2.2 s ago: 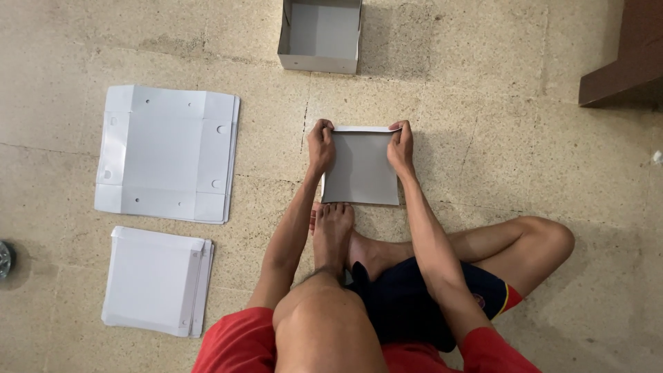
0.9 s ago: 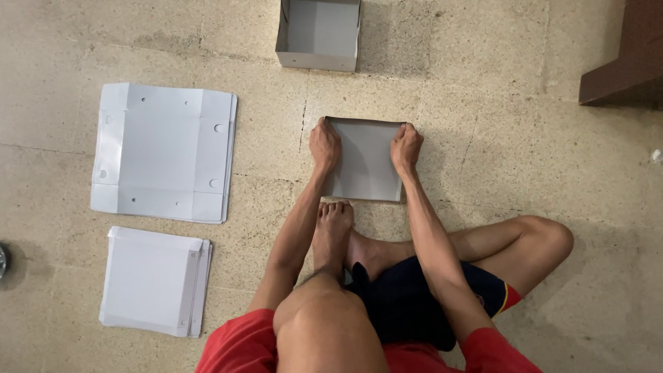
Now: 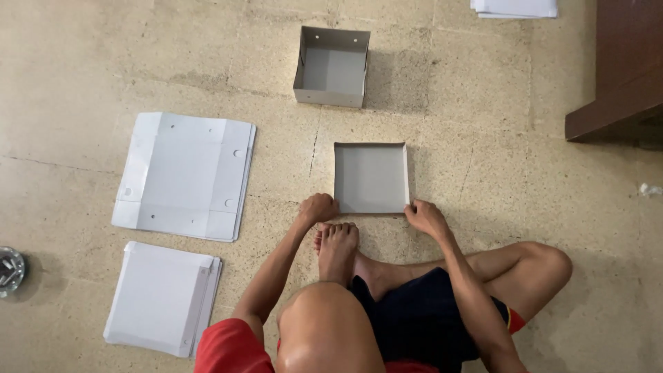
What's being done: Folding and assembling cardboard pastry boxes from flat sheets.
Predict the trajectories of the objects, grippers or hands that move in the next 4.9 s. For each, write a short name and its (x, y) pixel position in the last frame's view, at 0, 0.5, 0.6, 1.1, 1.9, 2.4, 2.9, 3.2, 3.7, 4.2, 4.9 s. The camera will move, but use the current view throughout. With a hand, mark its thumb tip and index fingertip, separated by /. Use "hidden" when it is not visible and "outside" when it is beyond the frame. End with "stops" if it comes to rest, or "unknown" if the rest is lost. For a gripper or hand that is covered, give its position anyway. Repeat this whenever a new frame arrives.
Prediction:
left hand: (337, 203)/(331, 212) (341, 214)/(331, 214) (341, 215)/(331, 213) (342, 214)/(331, 212) (343, 216)/(331, 212) (343, 212)/(330, 212) (343, 206)/(336, 215) (335, 200)/(335, 200) (342, 202)/(340, 197) (342, 214)/(334, 220) (341, 214)/(335, 216)
right hand: (406, 208)/(413, 217) (408, 215)/(414, 223) (407, 216)/(414, 224) (409, 217)/(414, 223) (408, 219)/(415, 226) (409, 218)/(415, 224) (411, 207)/(417, 219) (414, 205)/(421, 198) (408, 209)/(411, 197) (408, 214)/(415, 224) (411, 216)/(416, 223)

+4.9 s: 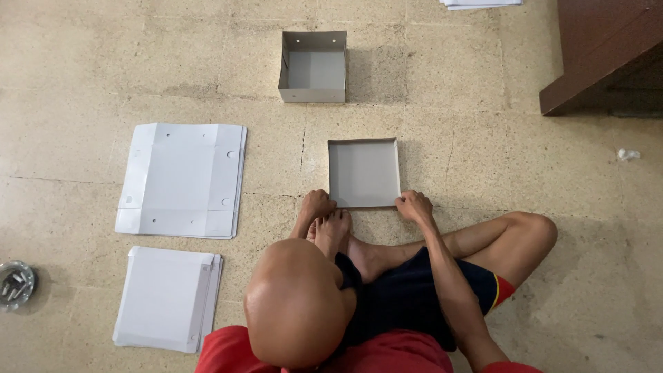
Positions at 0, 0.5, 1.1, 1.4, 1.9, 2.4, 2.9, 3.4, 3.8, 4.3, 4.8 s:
shallow cardboard box lid: (364, 173) (365, 170) (365, 172) (366, 173) (364, 172) (365, 175) (375, 174) (387, 164) (423, 179) (433, 185) (407, 179)
left hand: (333, 205)/(328, 209) (338, 200)/(328, 209) (336, 142)/(331, 144) (332, 143)/(333, 146) (328, 142)/(335, 148) (328, 147)/(336, 148) (336, 155)/(344, 158) (345, 166)/(352, 165) (381, 181)/(392, 182) (401, 182)/(412, 185) (321, 102)/(323, 78)
right hand: (399, 201)/(405, 207) (395, 188)/(409, 205) (390, 143)/(398, 146) (396, 140)/(398, 143) (401, 142)/(397, 151) (392, 147)/(396, 147) (398, 151)/(404, 155) (443, 163)/(423, 163) (426, 192)/(405, 192) (417, 205)/(401, 208) (408, 218)/(395, 214)

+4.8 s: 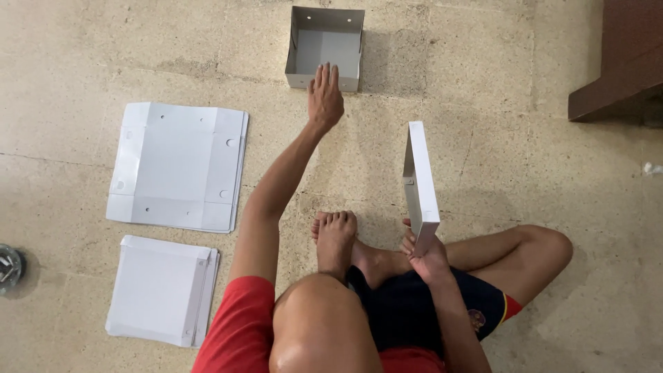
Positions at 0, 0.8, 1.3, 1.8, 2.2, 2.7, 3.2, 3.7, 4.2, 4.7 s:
shallow cardboard box lid: (420, 186) (446, 183) (401, 187) (361, 171) (345, 129) (342, 133) (342, 138) stops
deep cardboard box base: (325, 49) (345, 129) (339, 141) (343, 176) (343, 176) (343, 176) (343, 176) (343, 176) (343, 176) hidden
left hand: (331, 93)/(334, 66) (348, 171)/(359, 167) (328, 173)/(342, 172) (323, 175)/(320, 172) (309, 127)/(305, 129) (305, 147)/(305, 153) (310, 166)/(307, 168) (312, 161)/(299, 143) stops
right hand: (417, 229)/(403, 223) (464, 215)/(444, 211) (440, 209)/(433, 203) (399, 176)/(395, 183) (379, 141)/(388, 138) (380, 156)/(381, 156) (381, 162)/(383, 163) (340, 130)/(356, 108) (314, 134)/(310, 112) (340, 172)/(346, 147)

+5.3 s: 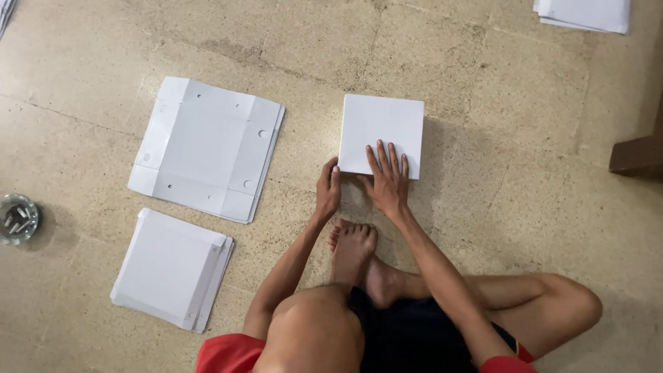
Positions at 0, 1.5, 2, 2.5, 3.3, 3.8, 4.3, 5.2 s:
shallow cardboard box lid: (381, 136) (380, 26) stops
left hand: (335, 166)/(337, 156) (342, 190)/(340, 172) (342, 188)/(340, 170) (341, 189)/(339, 171) (306, 193)/(308, 182) (209, 183)/(183, 181) stops
right hand: (357, 177)/(367, 146) (341, 60)/(356, 30) (351, 119)/(370, 91) (351, 144)/(362, 123) (329, 142)/(339, 122) (244, 129)/(256, 100) (235, 134)/(249, 94) (244, 111)/(245, 102)

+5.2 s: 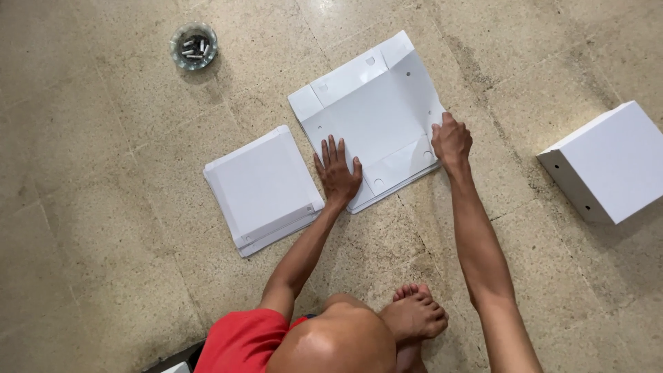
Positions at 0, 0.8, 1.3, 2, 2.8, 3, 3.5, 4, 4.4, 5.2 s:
flat cardboard box sheet with holes: (368, 119) (414, 192) outside (542, 304) (534, 290) (535, 291) (534, 290) (536, 291) (529, 287) (536, 290)
left hand: (356, 160)/(343, 139) (338, 168)/(326, 155) (406, 191)/(410, 174) (487, 272)/(479, 261) (472, 281)/(463, 276) (491, 309)/(487, 302) (517, 327)/(533, 323) (522, 357)/(548, 336) (515, 350)/(538, 329) (525, 352)/(554, 331)
right hand: (435, 127)/(443, 119) (544, 274)/(537, 276) outside outside/(519, 368) outside outside outside (505, 360)/(519, 350) (498, 346)/(519, 335) outside

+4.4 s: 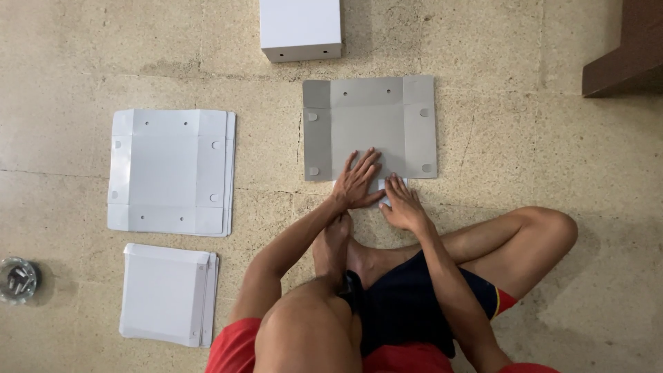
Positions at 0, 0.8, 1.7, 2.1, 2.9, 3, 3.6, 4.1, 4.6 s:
right hand: (379, 203)/(386, 179) (412, 193)/(423, 178) (379, 190)/(389, 174) (388, 146)/(395, 127) (388, 200)/(396, 181) (387, 196)/(396, 177) (385, 138)/(392, 119) (387, 201)/(395, 180) (385, 146)/(393, 125)

